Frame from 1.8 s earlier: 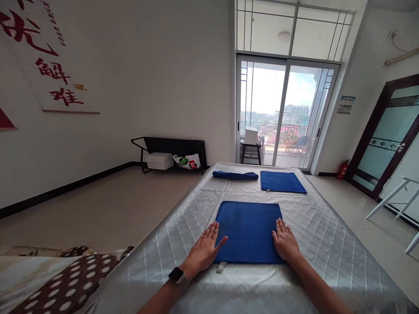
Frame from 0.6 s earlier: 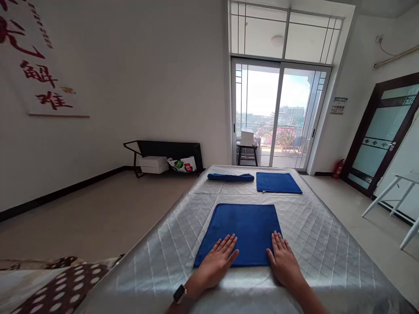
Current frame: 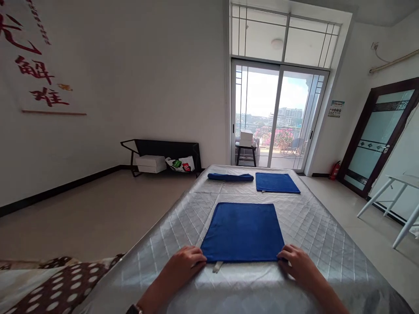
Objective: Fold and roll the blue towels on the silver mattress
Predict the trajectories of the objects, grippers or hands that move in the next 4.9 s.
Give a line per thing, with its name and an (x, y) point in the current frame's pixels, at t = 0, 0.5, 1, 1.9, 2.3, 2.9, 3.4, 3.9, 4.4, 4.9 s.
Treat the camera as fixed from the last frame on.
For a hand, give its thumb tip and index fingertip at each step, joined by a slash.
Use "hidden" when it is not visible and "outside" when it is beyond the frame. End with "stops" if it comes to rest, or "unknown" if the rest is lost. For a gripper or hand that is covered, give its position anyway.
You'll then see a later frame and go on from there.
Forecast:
folded blue towel with tag: (244, 230) (244, 228) (245, 229) (284, 255) (284, 208) (275, 174) (275, 183) stops
blue towel with green trim: (230, 177) (230, 177) (230, 177) (230, 177) (230, 177) (230, 177) (230, 177) (230, 177) (224, 178) (235, 225)
left hand: (204, 259)/(207, 264) (203, 255)/(208, 257) (201, 253)/(207, 248) (236, 205)/(233, 206) (259, 173)/(255, 177) (259, 180)/(260, 180) (257, 193)/(259, 192) (232, 224)/(238, 214) (233, 222)/(239, 214) (237, 210)/(239, 212)
right hand: (282, 259)/(276, 260) (285, 249)/(281, 254) (294, 246)/(286, 245) (348, 219)/(336, 211) (316, 176)/(312, 180) (299, 179)/(296, 181) (299, 193)/(296, 194) (262, 186)/(259, 183) (236, 186)/(238, 183) (244, 257)/(240, 253)

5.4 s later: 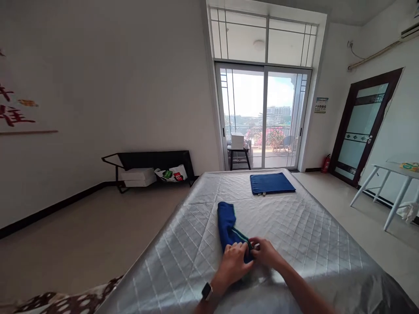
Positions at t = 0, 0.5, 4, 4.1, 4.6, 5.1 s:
blue towel with green trim: (231, 234) (231, 245) (246, 229) (246, 234) stops
left hand: (253, 257)/(248, 253) (246, 271)/(241, 275) unknown
right hand: (252, 251)/(246, 237) (241, 267)/(245, 265) (313, 241)/(311, 245) (315, 243)/(314, 250) (306, 235)/(305, 238) (265, 209)/(267, 203)

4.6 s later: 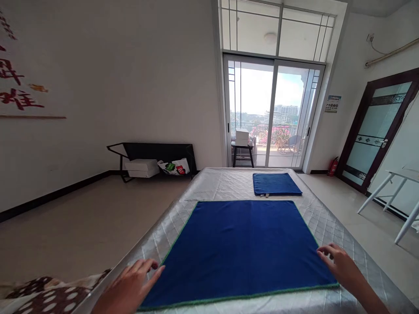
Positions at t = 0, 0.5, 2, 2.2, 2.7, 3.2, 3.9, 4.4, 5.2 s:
left hand: (165, 266)/(162, 271) (216, 213)/(216, 206) (208, 213)/(205, 204) stops
right hand: (316, 249)/(314, 253) (267, 213)/(270, 206) (288, 203)/(291, 199) (269, 202)/(271, 195) (255, 210)/(258, 204) (268, 210)/(271, 205) (267, 210)/(270, 203) (273, 202)/(275, 195) (291, 213)/(298, 207)

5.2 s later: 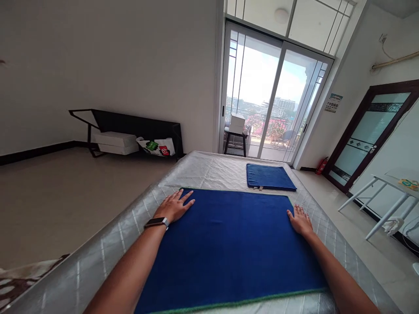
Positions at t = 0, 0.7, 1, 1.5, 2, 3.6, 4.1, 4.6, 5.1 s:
left hand: (192, 201)/(190, 191) (185, 217)/(184, 206) (187, 219)/(186, 206) (187, 219)/(187, 205) (187, 220)/(187, 206) (185, 222)/(188, 210) (175, 229)/(186, 219) (183, 221)/(183, 208) (282, 255)/(281, 249)
right hand: (285, 210)/(292, 203) (289, 210)/(293, 203) (286, 210)/(286, 199) (198, 242)/(209, 221) (283, 230)/(287, 224) (237, 216)/(242, 204) (284, 201)/(288, 196) (288, 196)/(286, 196) (287, 197)/(284, 197)

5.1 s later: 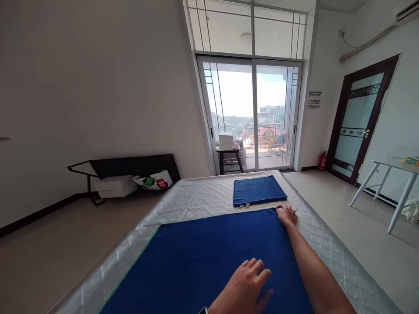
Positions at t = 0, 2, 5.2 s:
blue towel with green trim: (219, 264) (185, 286) (207, 292)
right hand: (277, 208)/(276, 208) (162, 229)/(160, 227) (191, 225)/(184, 224)

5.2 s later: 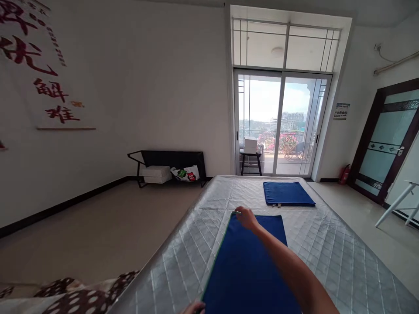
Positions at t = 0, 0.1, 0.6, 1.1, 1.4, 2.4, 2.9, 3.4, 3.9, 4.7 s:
blue towel with green trim: (254, 266) (254, 265) (252, 262) (253, 255) (253, 253) (255, 243) (257, 247) stops

